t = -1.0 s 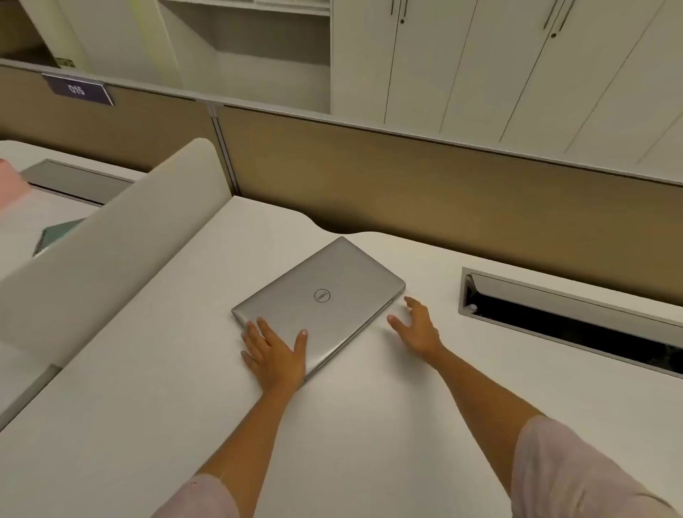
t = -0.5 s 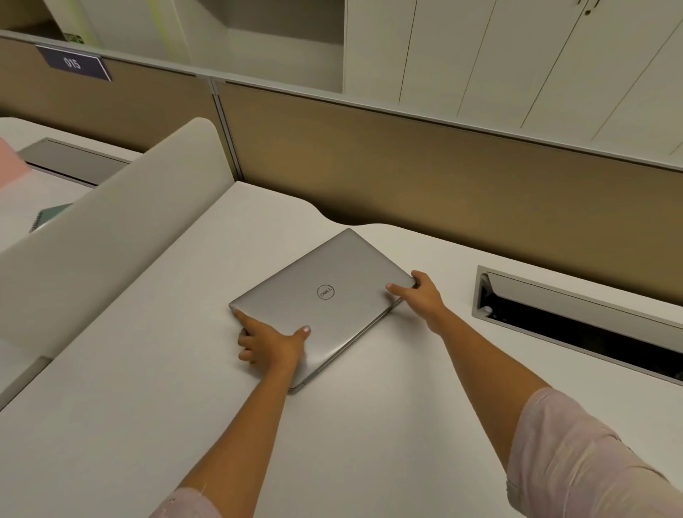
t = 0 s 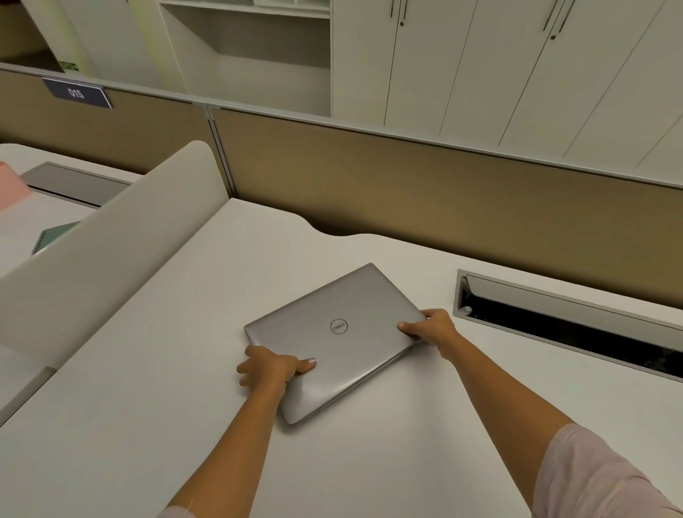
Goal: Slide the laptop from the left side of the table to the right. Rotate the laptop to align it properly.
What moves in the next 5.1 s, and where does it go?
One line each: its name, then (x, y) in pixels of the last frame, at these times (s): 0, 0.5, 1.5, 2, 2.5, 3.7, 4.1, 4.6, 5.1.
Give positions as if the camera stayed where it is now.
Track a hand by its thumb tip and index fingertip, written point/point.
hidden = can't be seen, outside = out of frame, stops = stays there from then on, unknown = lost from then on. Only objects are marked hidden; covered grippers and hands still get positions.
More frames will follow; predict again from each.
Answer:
silver Dell laptop: (338, 330) (388, 394) (473, 490) (472, 488) (477, 495) outside outside outside (512, 511)
left hand: (315, 362)/(260, 355) (357, 425)/(298, 398) (432, 517)/(361, 457) (423, 499)/(357, 448) (419, 457)/(378, 402) outside (457, 466)/(408, 421) (498, 425)/(481, 386) (499, 416)/(476, 368)
right hand: (396, 325)/(411, 322) (457, 408)/(470, 407) outside outside outside (576, 506)/(595, 470) outside outside outside

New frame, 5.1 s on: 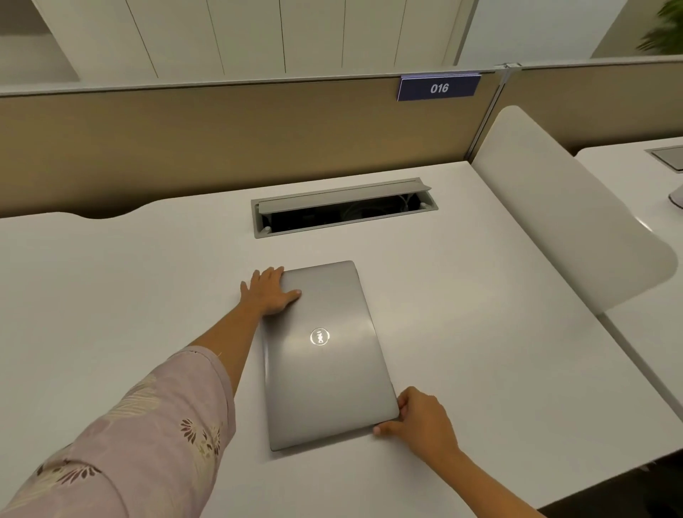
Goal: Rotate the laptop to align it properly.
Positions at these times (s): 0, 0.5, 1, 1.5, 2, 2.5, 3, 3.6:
silver Dell laptop: (321, 343) (320, 343) (310, 345) (298, 353) (294, 359) (295, 358) (306, 341) (308, 333)
left hand: (300, 290)/(279, 267) (299, 293)/(274, 273) (264, 313)/(230, 314) (241, 352)/(197, 368) (236, 381)/(194, 379) (242, 420)/(240, 368) (269, 403)/(263, 360) (272, 394)/(267, 352)
right hand: (371, 434)/(398, 413) (386, 406)/(395, 411) (397, 353)/(400, 356) (382, 320)/(382, 320) (339, 358)/(349, 322) (320, 423)/(308, 381) (346, 388)/(329, 359) (350, 377)/(331, 350)

